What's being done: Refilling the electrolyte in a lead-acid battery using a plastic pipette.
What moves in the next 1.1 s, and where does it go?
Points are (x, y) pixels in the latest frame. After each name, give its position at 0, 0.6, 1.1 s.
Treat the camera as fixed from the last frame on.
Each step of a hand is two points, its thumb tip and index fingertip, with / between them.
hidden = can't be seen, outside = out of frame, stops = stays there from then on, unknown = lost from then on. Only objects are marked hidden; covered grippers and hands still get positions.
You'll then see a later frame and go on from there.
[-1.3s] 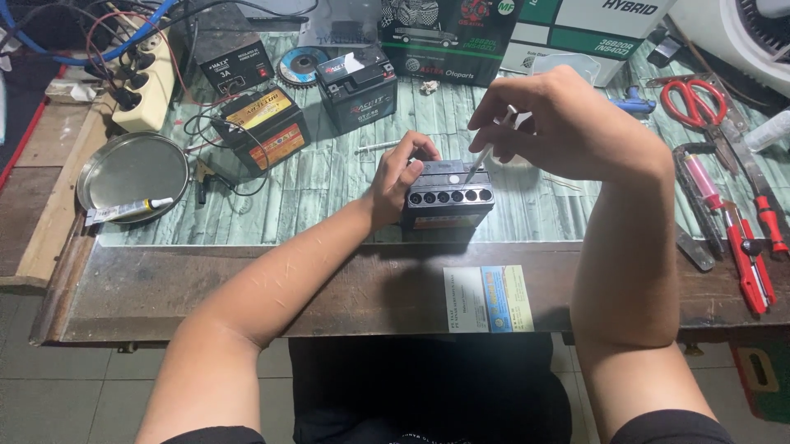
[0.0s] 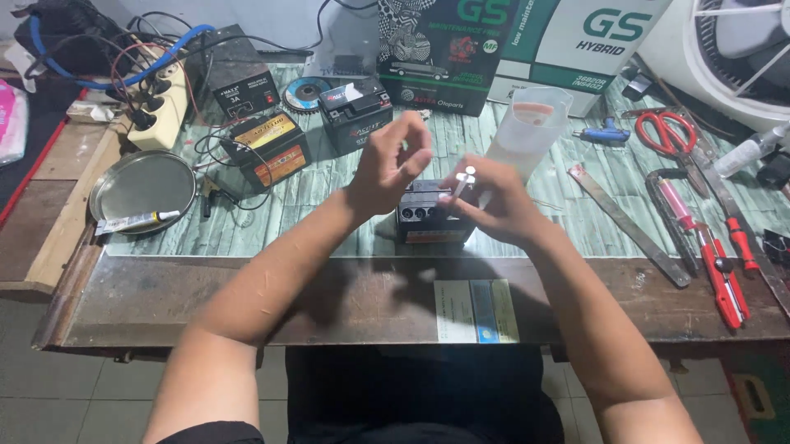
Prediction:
small clear plastic syringe-style pipette: (462, 185) (479, 176) hidden
left hand: (434, 155)/(425, 153) (483, 171)/(472, 164) (479, 179)/(470, 189)
right hand: (439, 202)/(438, 190) (467, 190)/(466, 191) (472, 194)/(471, 197)

